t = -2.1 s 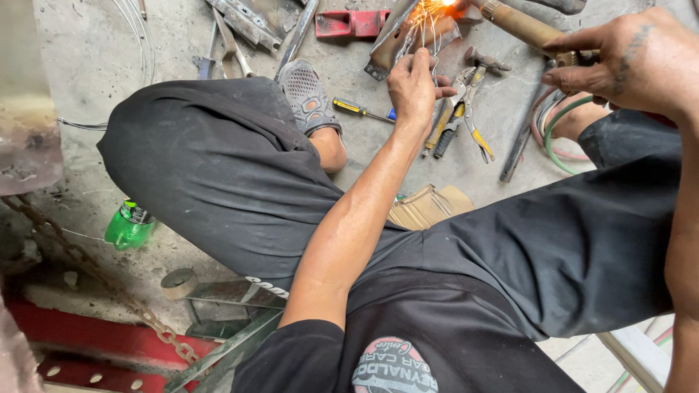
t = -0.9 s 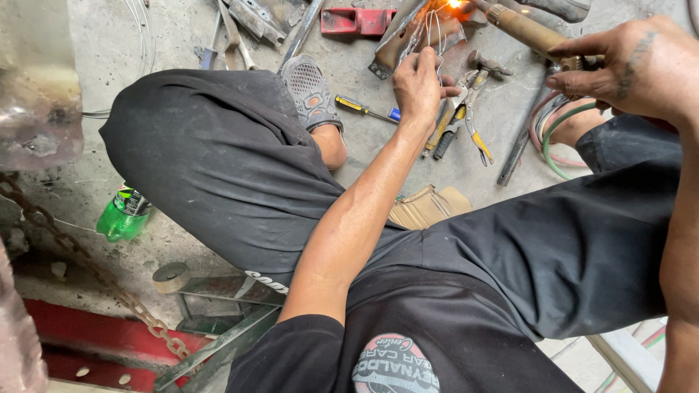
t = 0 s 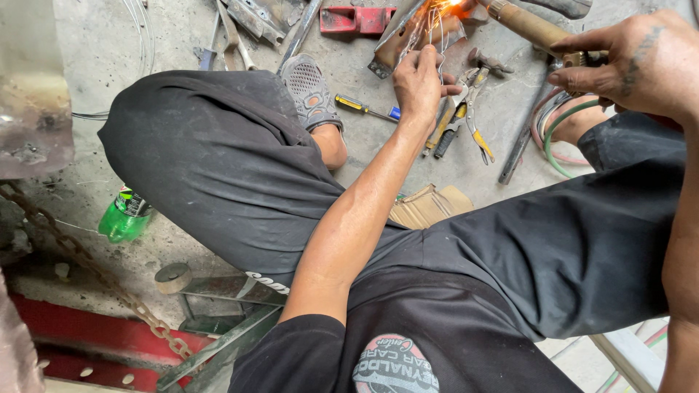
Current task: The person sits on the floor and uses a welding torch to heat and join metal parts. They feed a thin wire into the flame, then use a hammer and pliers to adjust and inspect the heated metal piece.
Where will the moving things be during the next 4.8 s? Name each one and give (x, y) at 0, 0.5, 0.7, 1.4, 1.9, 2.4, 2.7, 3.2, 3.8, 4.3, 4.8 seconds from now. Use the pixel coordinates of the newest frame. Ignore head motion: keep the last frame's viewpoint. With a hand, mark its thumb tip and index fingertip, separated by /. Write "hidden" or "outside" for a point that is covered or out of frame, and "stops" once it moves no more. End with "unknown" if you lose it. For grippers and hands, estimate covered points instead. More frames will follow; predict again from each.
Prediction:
brass welding torch: (526, 25) (528, 14) (530, 10) (524, 13) (521, 20) (522, 21) (517, 25) (524, 17) (527, 7) (528, 11) (531, 6)
bent thin filler wire: (435, 35) (435, 25) (436, 21) (430, 23) (430, 30) (430, 29) (427, 34) (431, 27) (435, 20) (434, 22) (435, 14)
left hand: (430, 47)/(443, 58) (431, 35)/(444, 48) (430, 32)/(443, 46) (426, 35)/(439, 47) (424, 42)/(437, 53) (426, 43)/(437, 53) (421, 45)/(433, 58) (425, 38)/(436, 50) (429, 32)/(440, 44) (428, 35)/(439, 45) (429, 25)/(440, 38)
right hand: (554, 87)/(568, 48) (556, 75)/(569, 35) (556, 73)/(571, 33) (553, 73)/(564, 34) (549, 79)/(557, 43) (546, 81)/(555, 46) (542, 85)/(547, 51) (548, 80)/(555, 44) (554, 71)/(559, 37) (552, 71)/(560, 38) (554, 66)/(557, 29)

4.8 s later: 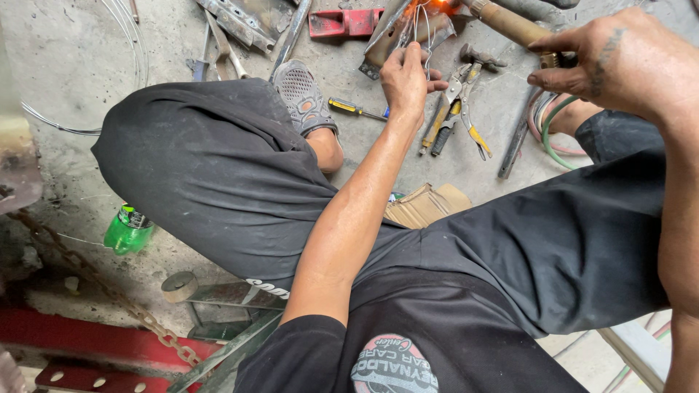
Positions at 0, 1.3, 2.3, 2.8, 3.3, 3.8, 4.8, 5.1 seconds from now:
brass welding torch: (511, 25) (525, 15) (517, 25) (498, 53) (491, 57) stops
bent thin filler wire: (421, 32) (426, 24) (422, 29) (454, 41) (459, 35) stops
left hand: (415, 43)/(427, 53) (420, 38)/(432, 48) (420, 37)/(429, 52) (458, 56)/(463, 66) (458, 63)/(465, 71) stops
right hand: (536, 83)/(539, 46) (547, 79)/(555, 40) (541, 95)/(541, 51) (509, 105)/(513, 83) (502, 109)/(503, 85) (510, 111)/(502, 87) (502, 108)/(501, 88) (502, 107)/(501, 87)

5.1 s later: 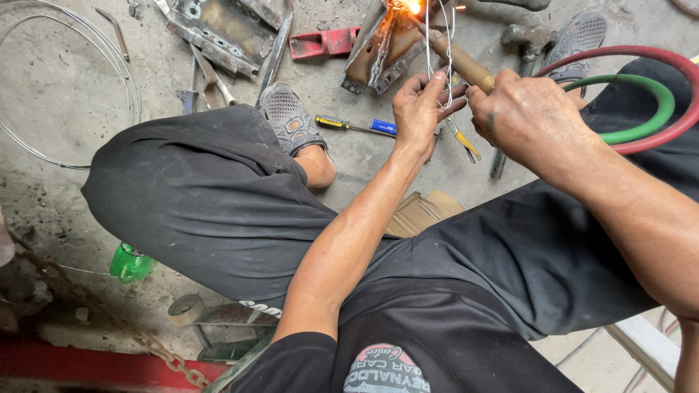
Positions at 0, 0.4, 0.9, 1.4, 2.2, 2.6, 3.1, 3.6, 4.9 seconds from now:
brass welding torch: (469, 69) (470, 65) (479, 51) (479, 45) (474, 42) (472, 42) (474, 39) (468, 39) (442, 49)
bent thin filler wire: (439, 49) (441, 45) (464, 39) (475, 36) (474, 36) (475, 36) (477, 35) (431, 81) (393, 98)
left hand: (440, 73)/(445, 81) (442, 71)/(447, 79) (462, 66)/(470, 65) (471, 62)/(478, 51) (472, 64)/(473, 46) unknown
right hand: (484, 111)/(481, 92) (479, 110)/(483, 88) (500, 106)/(503, 80) (502, 99)/(503, 63) (499, 95)/(500, 62) (499, 95)/(499, 62) (503, 92)/(507, 57) (494, 83)/(500, 48) (461, 84)/(470, 54)

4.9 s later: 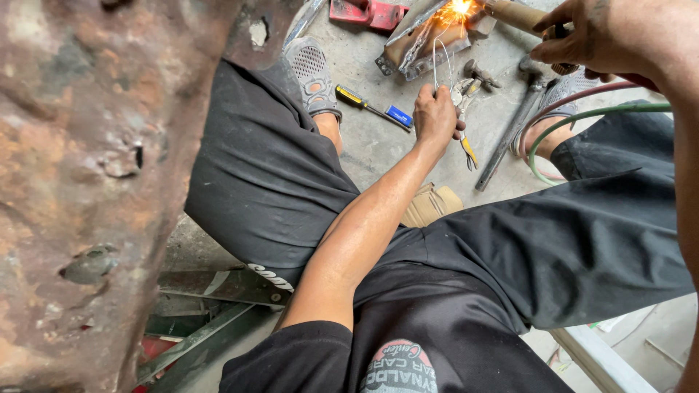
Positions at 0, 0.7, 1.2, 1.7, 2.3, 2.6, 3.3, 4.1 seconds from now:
brass welding torch: (521, 16) (511, 20) (509, 18) (510, 16) (509, 18) stops
left hand: (445, 86)/(448, 98) (441, 83)/(444, 96) (440, 81)/(444, 93) (441, 76)/(444, 89) (440, 75)/(443, 88) stops

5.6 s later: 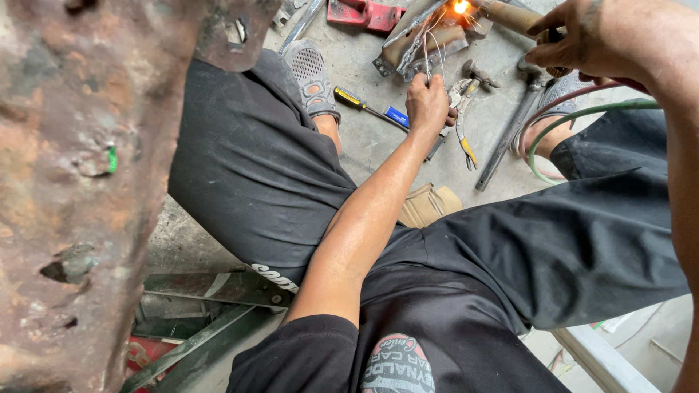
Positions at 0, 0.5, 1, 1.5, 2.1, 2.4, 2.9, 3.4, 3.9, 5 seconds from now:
brass welding torch: (511, 16) (508, 20) (507, 22) (506, 22) (558, 54) (607, 59) (647, 102) (682, 90) (618, 90) (547, 72)
bent thin filler wire: (434, 53) (431, 55) (429, 56) (428, 57) (461, 64) (482, 91) (473, 67) stops
left hand: (439, 74)/(441, 87) (435, 76)/(439, 88) (434, 73)/(438, 87) (434, 76)/(437, 88) (456, 91)/(458, 99) (473, 114)/(469, 117) (460, 97)/(451, 83) (601, 133)/(596, 143) (553, 152)/(560, 143) (388, 69)/(380, 77)
right hand: (530, 62)/(537, 36) (528, 65)/(535, 38) (526, 66)/(534, 37) (522, 66)/(529, 40) (585, 124)/(590, 87) (630, 139)/(643, 94) (641, 154)/(660, 120) (677, 161)/outside (608, 156)/(630, 122) (540, 87)/(544, 88)

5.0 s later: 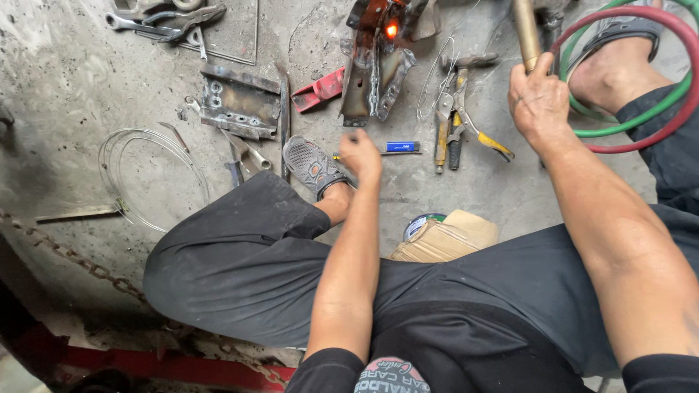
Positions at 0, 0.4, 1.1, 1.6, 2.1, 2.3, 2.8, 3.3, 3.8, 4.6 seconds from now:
brass welding torch: (526, 33) (501, 42) (486, 27) stops
hammer with yellow and black handle: (458, 109) (458, 109) (456, 103) (458, 99) (474, 58) (486, 64) (451, 67) (438, 83) (443, 66) (390, 45)
steel chisel bar: (285, 120) (285, 120) (281, 115) (246, 48) (404, 124) (414, 103) (429, 111) stops
left hand: (360, 128)/(359, 135) (285, 143)/(271, 141) (288, 126)/(276, 128) (265, 82)/(261, 82) (403, 115)/(405, 115) (407, 110)/(418, 113) (434, 130)/(441, 126) (441, 129)/(446, 131) stops
right hand: (512, 69)/(520, 66) (473, 109)/(466, 83) (444, 85)/(456, 85) (444, 88)/(458, 82) (460, 80)/(478, 59) (468, 105)/(469, 60) (454, 133)/(463, 96) (450, 129)/(462, 104) (457, 114)/(464, 81) (410, 112)/(376, 81)

